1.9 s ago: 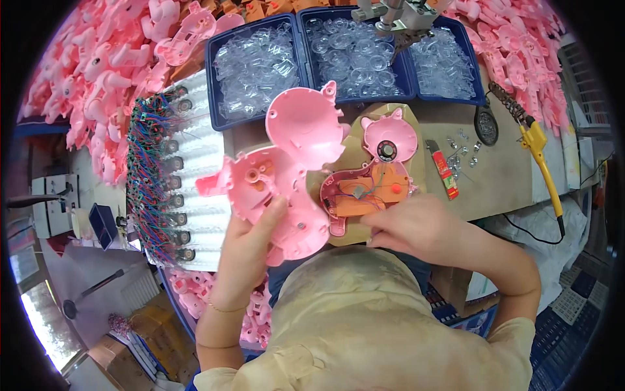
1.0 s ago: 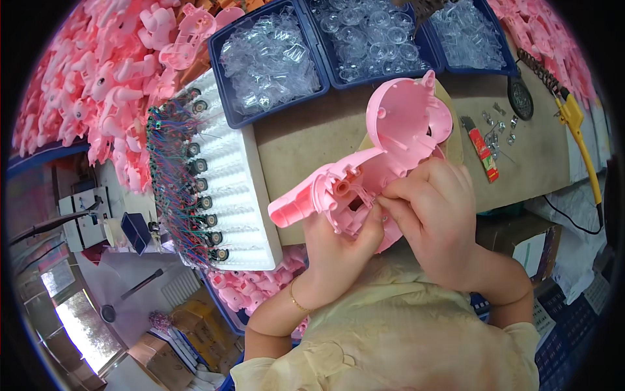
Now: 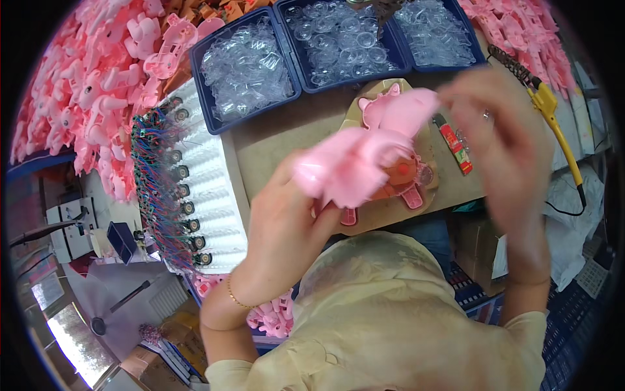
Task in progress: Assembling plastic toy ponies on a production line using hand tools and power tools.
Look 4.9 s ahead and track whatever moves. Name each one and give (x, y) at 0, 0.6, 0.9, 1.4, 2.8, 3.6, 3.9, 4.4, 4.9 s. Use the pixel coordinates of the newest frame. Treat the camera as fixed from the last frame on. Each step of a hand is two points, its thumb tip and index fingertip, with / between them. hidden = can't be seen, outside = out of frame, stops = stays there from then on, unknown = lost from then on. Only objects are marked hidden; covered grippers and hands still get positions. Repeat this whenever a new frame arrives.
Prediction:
pink pony shell half with painted eye: (363, 156) (409, 151) (407, 159) (390, 145) (387, 165) (395, 152) (394, 151) (393, 142) (398, 139)
left hand: (341, 198)/(341, 158) (358, 196)/(364, 169) (367, 216)/(370, 185) (368, 234)/(398, 194) (340, 223)/(339, 196) (382, 204)/(392, 152) (387, 204)/(390, 153) (387, 196)/(396, 157) (395, 187)/(393, 146)
right hand: (439, 124)/(436, 107) (411, 176)/(384, 148) (413, 182)/(393, 161) (399, 168)/(396, 157) (416, 198)/(360, 152) (413, 213)/(402, 230) (434, 190)/(431, 194) (377, 93)/(380, 92) (404, 62)/(411, 88)

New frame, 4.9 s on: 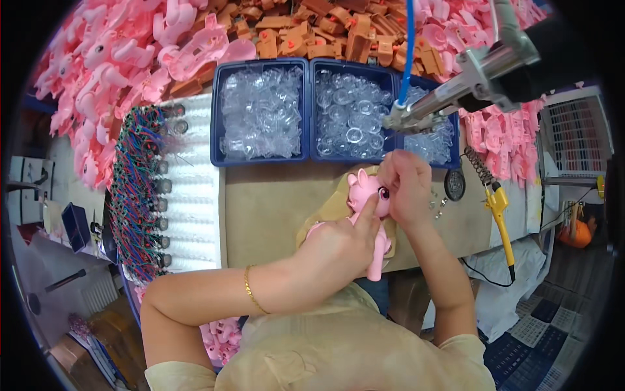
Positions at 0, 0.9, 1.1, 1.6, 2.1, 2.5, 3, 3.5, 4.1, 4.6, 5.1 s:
black hanging power screwdriver: (503, 70) (504, 140) (496, 140) (491, 145) (546, 207) (505, 216) (529, 283) (489, 267) (502, 191) (481, 207) (435, 237)
left hand: (359, 252)/(366, 219) (378, 247)/(374, 202) (378, 247)/(374, 202) (377, 246)/(376, 202) (356, 236)/(375, 198) (357, 232)/(369, 201) (355, 228)/(373, 192) (357, 225)/(373, 193) (283, 122)/(282, 117) (278, 108)/(278, 106) (277, 169)/(272, 151)
right hand: (397, 156)/(394, 178) (560, 71)/(546, 58) (553, 81)/(539, 53) (520, 122)/(509, 95) unknown

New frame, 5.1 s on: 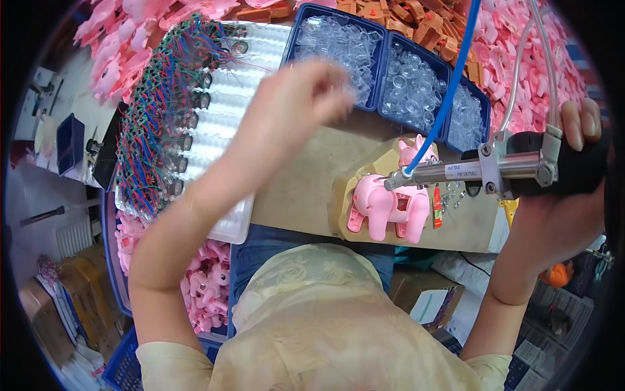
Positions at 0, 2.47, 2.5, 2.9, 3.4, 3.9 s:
pink pony shell half with painted eye: (395, 194) (382, 186) (381, 187) (379, 187) (382, 182) (364, 190)
black hanging power screwdriver: (527, 164) (538, 65) stops
left hand: (347, 104)/(340, 90) (374, 224)/(384, 177) (370, 224)/(382, 177) (364, 220)/(383, 184) (367, 225)/(385, 194) (377, 219)/(377, 189)

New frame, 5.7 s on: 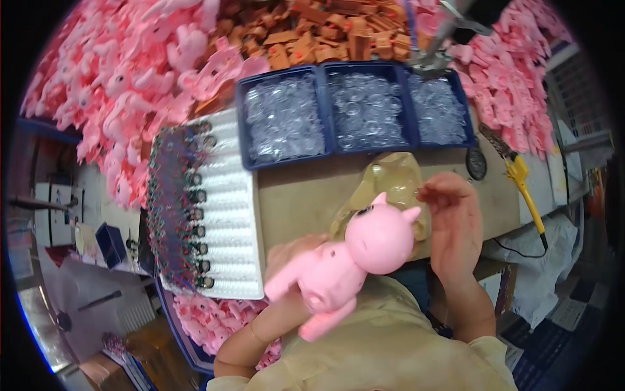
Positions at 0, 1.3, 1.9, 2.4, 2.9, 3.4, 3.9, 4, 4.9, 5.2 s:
pink pony shell half with painted eye: (344, 262) (204, 312) hidden hidden hidden hidden hidden hidden hidden hidden
empty pink pony shell half: hidden hidden (511, 112) (514, 121) (525, 148) (380, 224) (382, 209) stops
orange gearbox: hidden hidden hidden hidden (298, 58) (254, 119) (362, 251) (362, 252) (384, 234) (385, 273)
left hand: (348, 283)/(340, 249) (215, 317)/(206, 319) (190, 261)/(179, 261) (119, 201)/(110, 187) (320, 50)/(300, 47) (222, 111)/(237, 95) (342, 267)/(331, 212) (344, 271)/(336, 222) (364, 262)/(372, 224) (355, 289)/(375, 251)
right hand: (437, 208)/(409, 192) (386, 238)/(377, 226) (516, 142)/(516, 137) (510, 109)/(507, 107) (559, 162)/(560, 143) (394, 236)/(397, 196) (382, 259)/(376, 217) (382, 261)/(377, 221) (401, 225)/(395, 225) (407, 282)/(405, 250)

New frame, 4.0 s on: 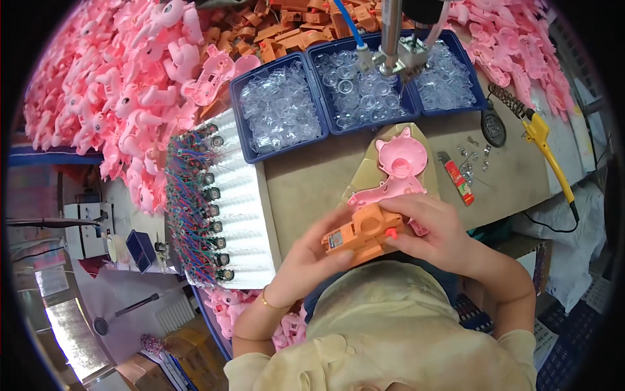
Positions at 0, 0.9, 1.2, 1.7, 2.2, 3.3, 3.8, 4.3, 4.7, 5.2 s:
orange gearbox: (363, 233) (388, 209) (388, 250) (390, 204) (385, 190) stops
coloured wire harness with speaker: hidden hidden hidden hidden (187, 149) (204, 211) (227, 235) (293, 262) (322, 235) (364, 233)
second coloured wire harness with speaker: hidden hidden hidden hidden hidden (226, 178) (241, 181) stops
left hand: (349, 254)/(341, 204) (375, 243)/(375, 202) (366, 272)/(381, 231) (408, 223)/(389, 185) (191, 145)/(185, 148) (177, 208)/(184, 199) (205, 230)/(210, 224) (244, 250)/(250, 239) (304, 254)/(296, 219) (357, 254)/(346, 228)
right hand: (390, 241)/(381, 199) (409, 201)/(404, 202) (419, 263)/(410, 227) (420, 205)/(412, 161) (432, 187)/(430, 149) (401, 240)/(392, 237) (352, 271)/(341, 263) (325, 265)/(304, 237) (426, 178)/(422, 151) (370, 229)/(362, 217)

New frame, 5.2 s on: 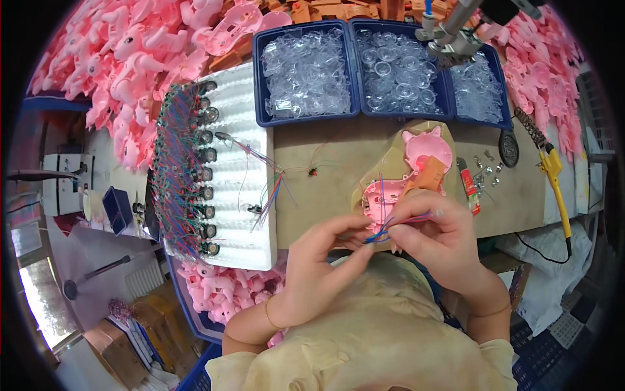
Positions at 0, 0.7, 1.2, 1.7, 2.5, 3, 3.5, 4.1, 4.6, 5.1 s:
coloured wire harness with speaker: (383, 231) (359, 215) (374, 196) (328, 220) (348, 228) (355, 233) (365, 256) (329, 202) (355, 216) (360, 211)
yellow soldering iron: (552, 166) (552, 166) (552, 166) (552, 166) (552, 166) (552, 166) (552, 166) (552, 166) (562, 175) (528, 259)
left hand: (367, 250)/(361, 221) (336, 209)/(342, 207) (349, 210)/(355, 206) (308, 199)/(321, 199) (340, 232)/(352, 231) (347, 237)/(359, 234) (353, 263)/(357, 260) (329, 214)/(333, 199) (368, 232)/(368, 222) (376, 228)/(375, 223)
right hand: (394, 228)/(387, 214) (415, 251)/(417, 245) (398, 189)/(400, 183) (392, 248)/(391, 236) (371, 255)/(368, 244) (389, 237)/(375, 230) (387, 219)/(378, 191) (495, 210)/(497, 199) (564, 187)/(570, 172) (531, 296)/(551, 260)

